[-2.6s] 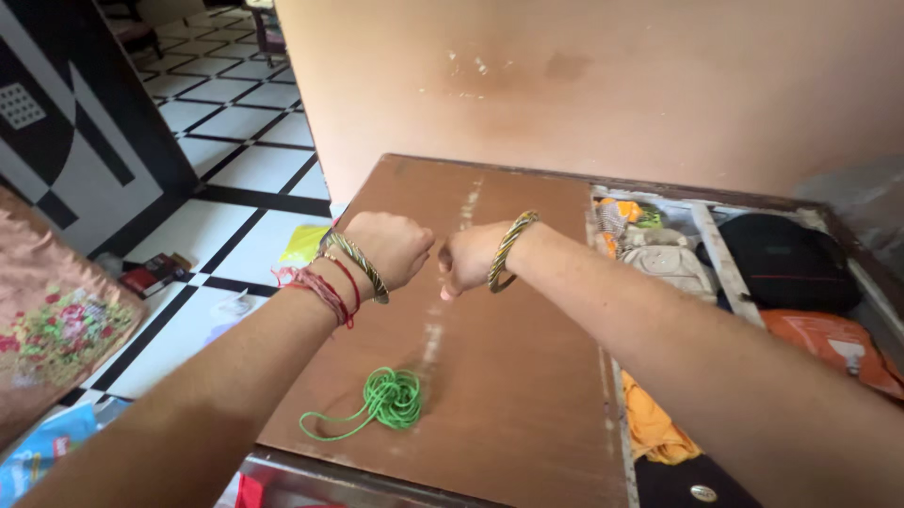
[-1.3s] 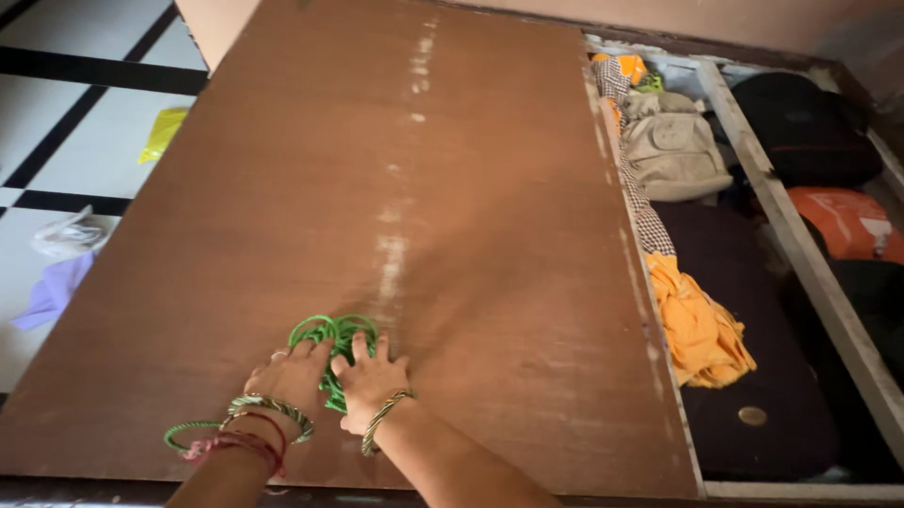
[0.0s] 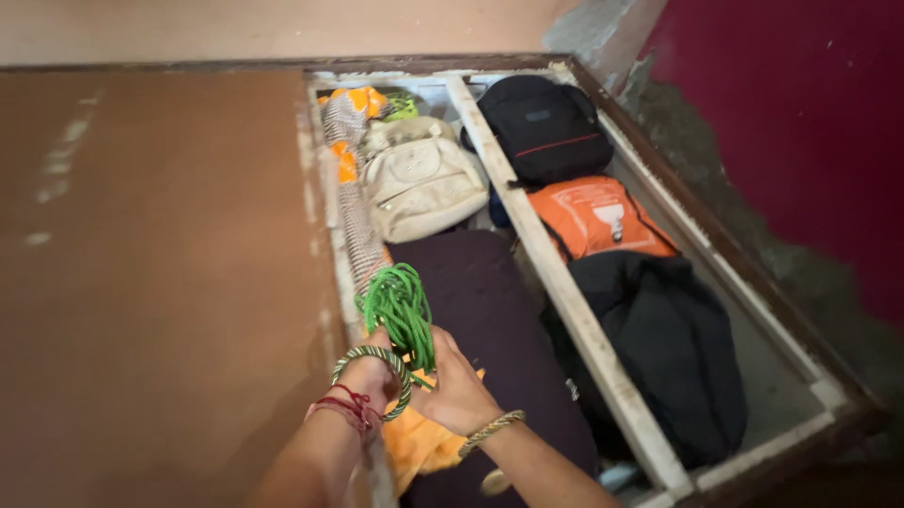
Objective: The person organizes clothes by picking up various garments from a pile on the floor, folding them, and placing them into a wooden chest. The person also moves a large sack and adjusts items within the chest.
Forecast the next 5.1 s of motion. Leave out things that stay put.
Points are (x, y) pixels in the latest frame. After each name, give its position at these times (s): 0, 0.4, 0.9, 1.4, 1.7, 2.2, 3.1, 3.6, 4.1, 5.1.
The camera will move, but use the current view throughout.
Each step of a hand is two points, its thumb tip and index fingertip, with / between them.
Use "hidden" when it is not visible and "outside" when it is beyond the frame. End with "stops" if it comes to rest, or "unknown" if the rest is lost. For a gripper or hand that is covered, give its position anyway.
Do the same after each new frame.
coiled green rope: (398, 310) (495, 245) (510, 219) (523, 219) (523, 219) (523, 219) hidden hidden hidden hidden
left hand: (387, 323)/(411, 327) (480, 271)/(456, 273) (497, 258)/(480, 225) (483, 266)/(468, 237) (481, 268)/(470, 248) (467, 260)/(464, 244) outside unknown
right hand: (401, 383)/(412, 324) (483, 281)/(484, 274) (497, 228)/(489, 232) (491, 233)/(486, 242) (491, 233)/(487, 238) (489, 229)/(484, 236) outside unknown

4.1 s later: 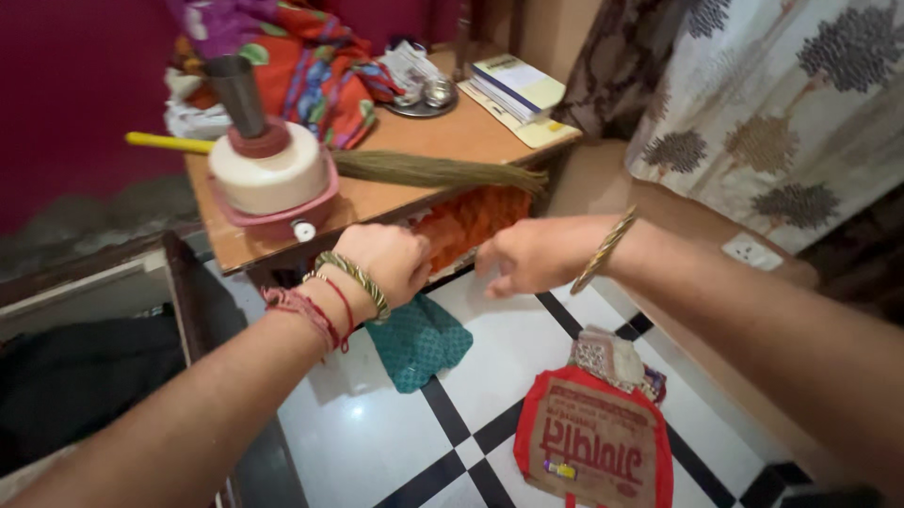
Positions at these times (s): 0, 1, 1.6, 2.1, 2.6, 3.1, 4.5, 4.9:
teal patterned fabric bag: (420, 343) (420, 343) (386, 327) (402, 334) (389, 339) (270, 414) outside (18, 342)
left hand: (422, 267)/(408, 267) (410, 347)/(409, 345) (382, 361)/(380, 356) (373, 345)/(371, 327) (358, 349)/(352, 328) (251, 404)/(244, 382) outside outside
right hand: (491, 297)/(486, 277) (430, 336)/(427, 336) (409, 335)/(409, 343) (404, 316)/(418, 311) (387, 295)/(386, 293) (289, 391)/(261, 367) (56, 327)/(31, 300) (86, 337)/(65, 316)

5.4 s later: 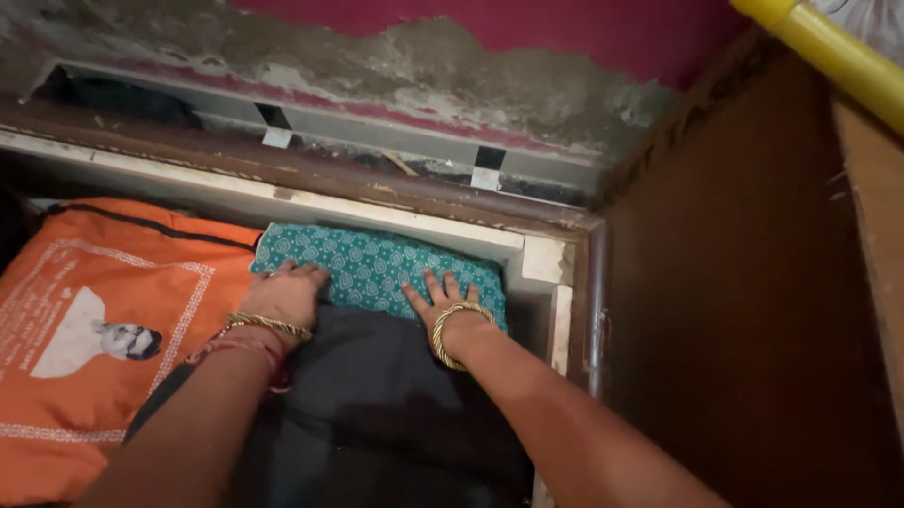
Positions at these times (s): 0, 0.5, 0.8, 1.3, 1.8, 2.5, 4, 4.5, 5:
teal patterned fabric bag: (379, 271) (385, 292) (385, 292) (385, 292) (385, 292) hidden hidden hidden hidden
left hand: (307, 296)/(325, 270) (237, 318)/(239, 306) (149, 461)/(171, 430) unknown
right hand: (448, 338)/(404, 280) (335, 352)/(316, 310) outside unknown

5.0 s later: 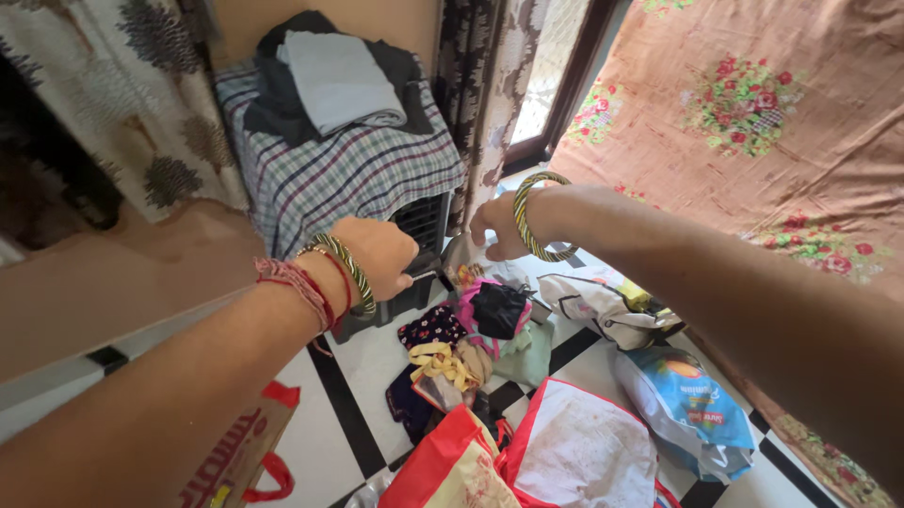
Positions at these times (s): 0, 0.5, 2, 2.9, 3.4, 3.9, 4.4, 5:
pale green fabric packet: (525, 356) (525, 356) (525, 356) (525, 356) (509, 362) (592, 329) (543, 294) (308, 300)
left hand: (406, 284)/(393, 267) (461, 248)/(450, 233) (539, 391)/(532, 388) (487, 428)/(474, 418) (533, 417)/(506, 377) (577, 372)/(560, 348) (541, 358)/(520, 320) (294, 419)/(264, 383)
right hand: (494, 259)/(480, 240) (534, 251)/(524, 235) (553, 388)/(542, 381) (470, 424)/(480, 412) (506, 378)/(510, 387) (574, 331)/(574, 344) (539, 283)/(537, 293) (289, 221)/(292, 242)

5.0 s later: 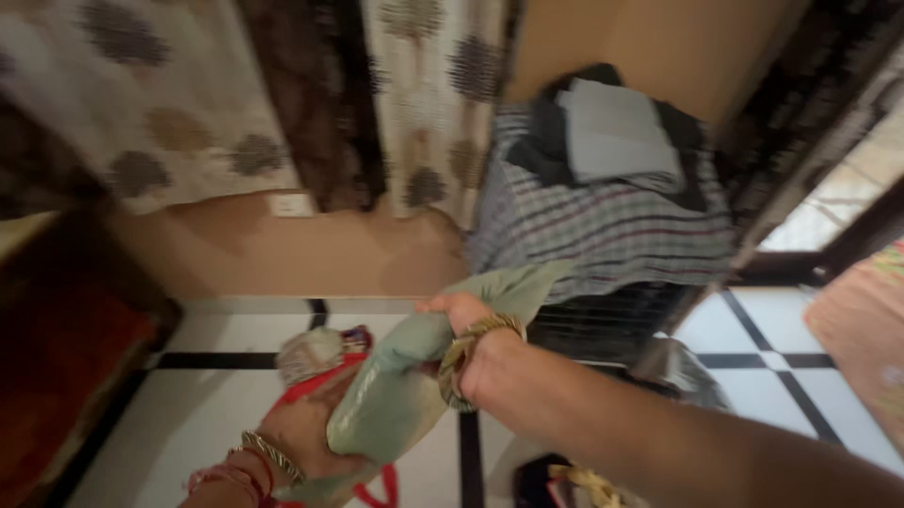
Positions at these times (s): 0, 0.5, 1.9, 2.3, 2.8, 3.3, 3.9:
pale green fabric packet: (417, 367) (79, 411) hidden hidden hidden hidden hidden
left hand: (362, 466)/(362, 414) (56, 498)/(33, 459) unknown
right hand: (422, 301)/(421, 315) (136, 211)/(128, 227) unknown

